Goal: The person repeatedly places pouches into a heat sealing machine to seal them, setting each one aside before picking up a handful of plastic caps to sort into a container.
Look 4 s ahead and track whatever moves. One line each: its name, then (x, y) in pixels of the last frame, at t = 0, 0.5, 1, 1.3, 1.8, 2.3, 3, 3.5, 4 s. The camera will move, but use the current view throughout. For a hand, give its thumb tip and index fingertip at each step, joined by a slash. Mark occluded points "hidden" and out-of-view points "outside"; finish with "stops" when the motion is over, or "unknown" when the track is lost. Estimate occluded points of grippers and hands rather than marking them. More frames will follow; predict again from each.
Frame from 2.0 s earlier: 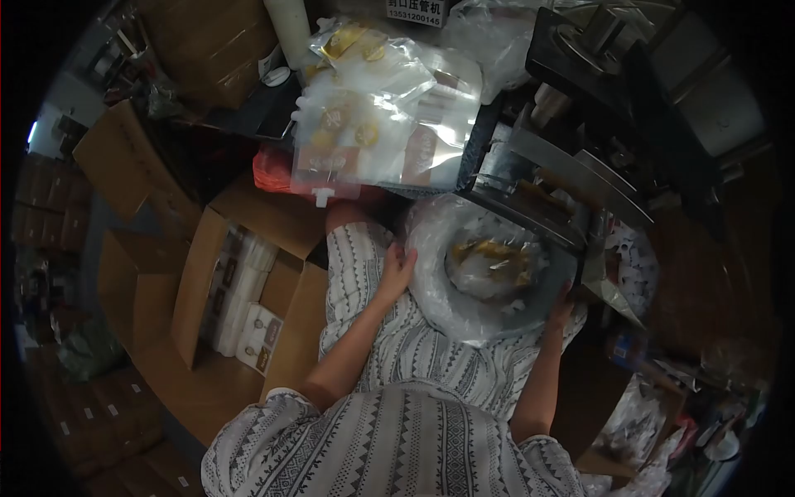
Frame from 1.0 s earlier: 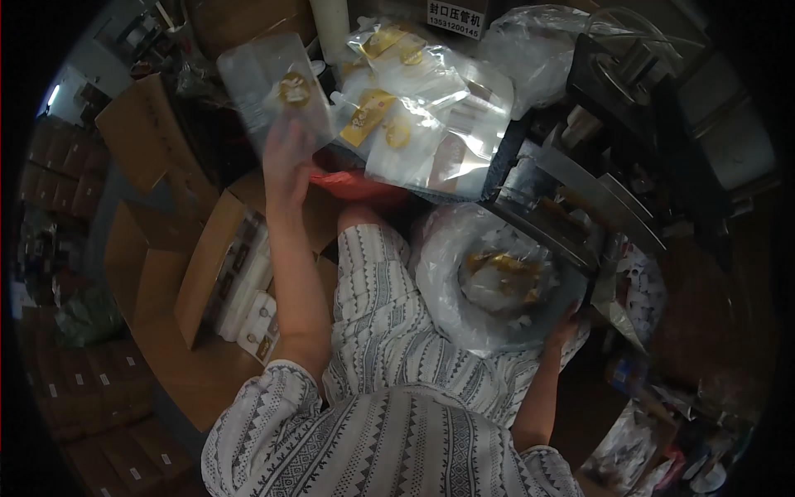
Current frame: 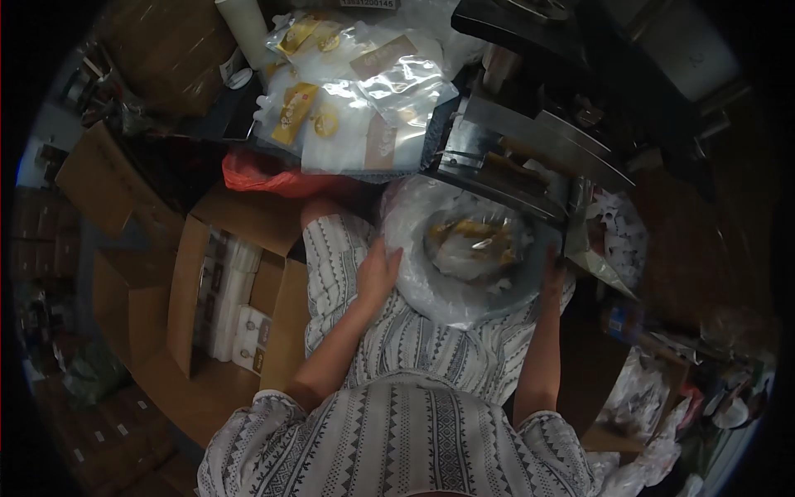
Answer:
clear plastic bag full of pouches: (466, 248) (473, 252) (456, 263) (470, 269) (468, 253) (467, 251) (471, 248) (476, 253) (478, 243)
left hand: (393, 250)/(385, 242) (400, 249)/(407, 223) (252, 235)/(269, 225) (392, 285)/(406, 268) (481, 279)/(479, 242) (484, 277)/(480, 245) (478, 256)/(491, 235) (473, 237)/(480, 239) (479, 243)/(477, 239)
right hand: (547, 246)/(554, 238) (548, 247)/(556, 241) (559, 281)/(560, 277) (521, 316)/(523, 313) (495, 278)/(497, 269) (486, 272)/(487, 265) (495, 246)/(485, 237) (516, 248)/(514, 250) (487, 254)/(490, 251)

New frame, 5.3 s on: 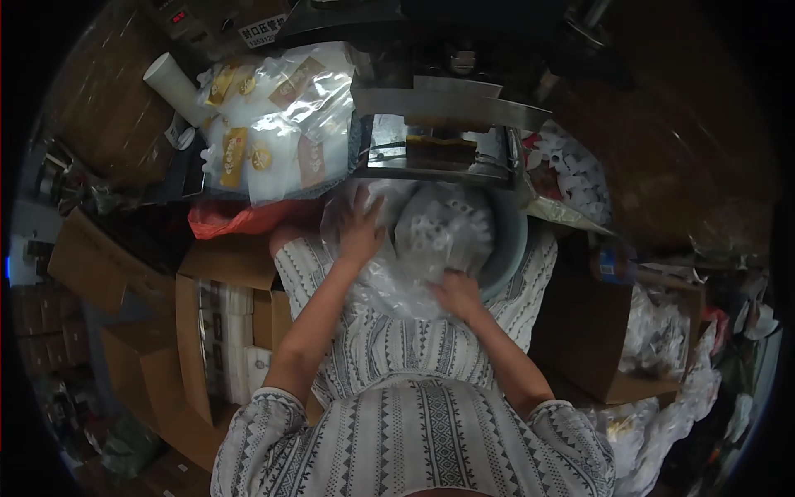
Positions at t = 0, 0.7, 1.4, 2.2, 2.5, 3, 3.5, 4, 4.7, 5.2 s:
clear plastic bag full of pouches: (445, 234) (644, 405) (666, 330) stops
clear plastic liner bag: (370, 248) (409, 251) (391, 267) (389, 249) (384, 241) (412, 248) (399, 247) (421, 246) (420, 243) (429, 237)
left hand: (380, 228)/(381, 197) (346, 216)/(330, 194) (348, 249)/(354, 251) (372, 252)/(382, 249) (391, 259)/(397, 260) (323, 234)/(332, 237) (305, 262)/(305, 244) (392, 315)/(361, 280) (374, 280)/(373, 273) (352, 211)/(340, 202)
right hand: (431, 282)/(440, 273) (634, 491)/(645, 483) (436, 277)/(433, 267) (424, 268)/(424, 266) (411, 267)/(415, 263) (554, 268)/(556, 267) (442, 232)/(438, 224) (471, 328)/(468, 319) (483, 284)/(480, 274) (521, 206)/(526, 194)

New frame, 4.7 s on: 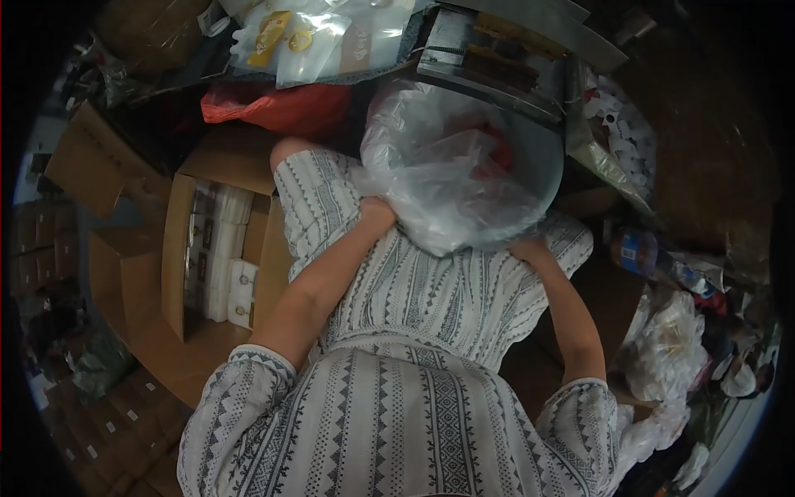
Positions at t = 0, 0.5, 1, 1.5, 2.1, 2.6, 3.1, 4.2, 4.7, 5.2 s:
clear spouted pouch with printed label: outside outside outside outside outside (353, 13) hidden hidden hidden hidden
bunch of yellow-labelled spouted pouches: (288, 27) (288, 27) (288, 27) (288, 27) (288, 27) (293, 11) (287, 6) (371, 125) (463, 181) (453, 182)
clear plastic liner bag: (447, 171) (463, 164) (458, 165) (452, 167) (409, 153) (409, 153) (409, 153) (409, 153) (409, 153) (447, 157)
left hand: (387, 204)/(387, 196) (382, 121)/(371, 111) (400, 131)/(389, 109) (398, 117)/(395, 98) (317, 120)/(321, 117) (276, 49)/(234, 44) (263, 30)/(251, 37) (371, 209)/(389, 179) (448, 153)/(432, 151) (411, 138)/(396, 106)
right hand: (501, 234)/(499, 223) (559, 163)/(566, 154) (563, 148)/(567, 131) (547, 166)/(555, 156) (335, 23)/outside (377, 34)/(372, 27) (317, 33)/(327, 11) (390, 175)/(401, 118) (478, 165)/(482, 161) (457, 155)/(459, 147)

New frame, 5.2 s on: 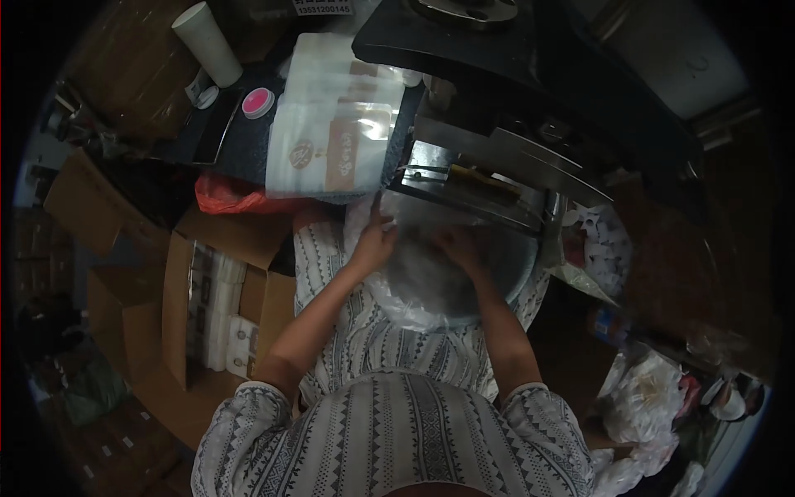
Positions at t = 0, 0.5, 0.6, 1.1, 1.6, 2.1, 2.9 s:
flat clear pouch with brown and gold label: (329, 154) (329, 154) (328, 154) (331, 196) (330, 178) (401, 232) (467, 252)
white plastic spout cap: hidden hidden hidden (567, 241) (512, 238) (493, 240) hidden
left hand: (397, 234)/(383, 200) (373, 248)/(375, 218) (356, 218)/(354, 187) (338, 216)/(343, 201) (347, 206)/(350, 192) (391, 253)/(401, 242) (459, 206)/(459, 218)
right hand: (442, 236)/(445, 225) (536, 278)/(538, 265) (589, 241)/(590, 226) (557, 248)/(563, 228) (510, 250)/(510, 226) (498, 253)/(501, 230) (574, 233)/(581, 226)

